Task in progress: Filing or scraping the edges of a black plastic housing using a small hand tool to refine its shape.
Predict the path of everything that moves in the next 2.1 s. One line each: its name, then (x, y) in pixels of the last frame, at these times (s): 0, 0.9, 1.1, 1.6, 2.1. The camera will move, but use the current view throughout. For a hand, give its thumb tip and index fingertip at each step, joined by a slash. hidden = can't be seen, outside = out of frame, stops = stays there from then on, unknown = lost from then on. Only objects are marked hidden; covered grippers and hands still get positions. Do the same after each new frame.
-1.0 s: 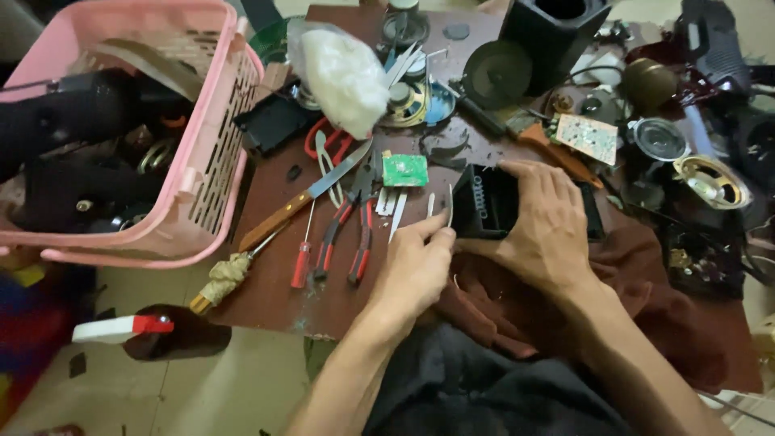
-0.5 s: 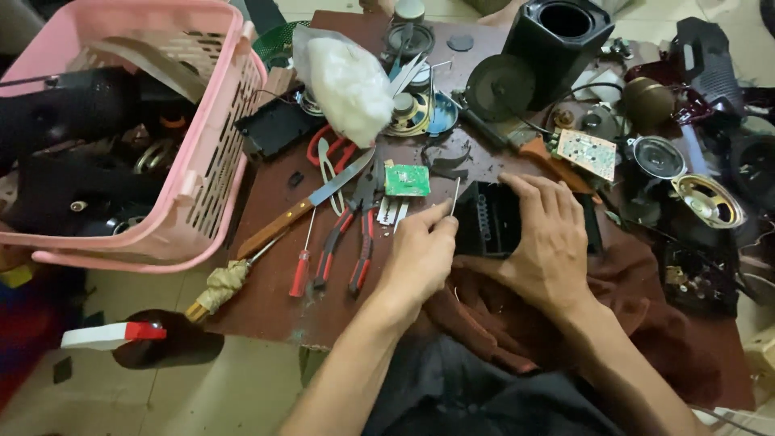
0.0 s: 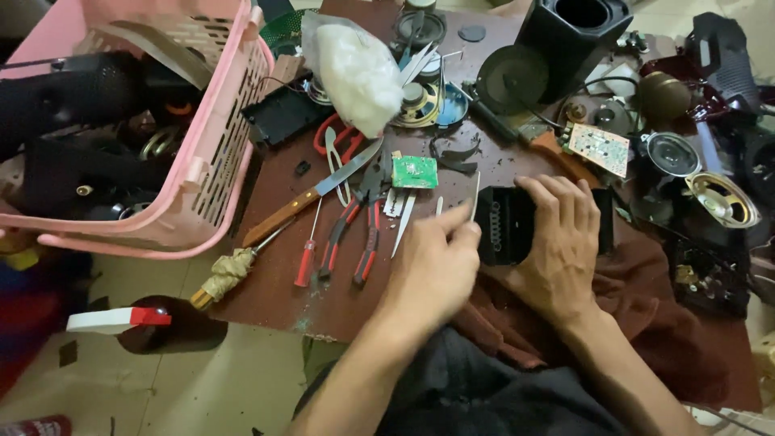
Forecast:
left hand: (474, 227)/(476, 209) (479, 226)/(494, 205) (487, 232)/(502, 218) (473, 219)/(486, 211) (479, 231)/(489, 228)

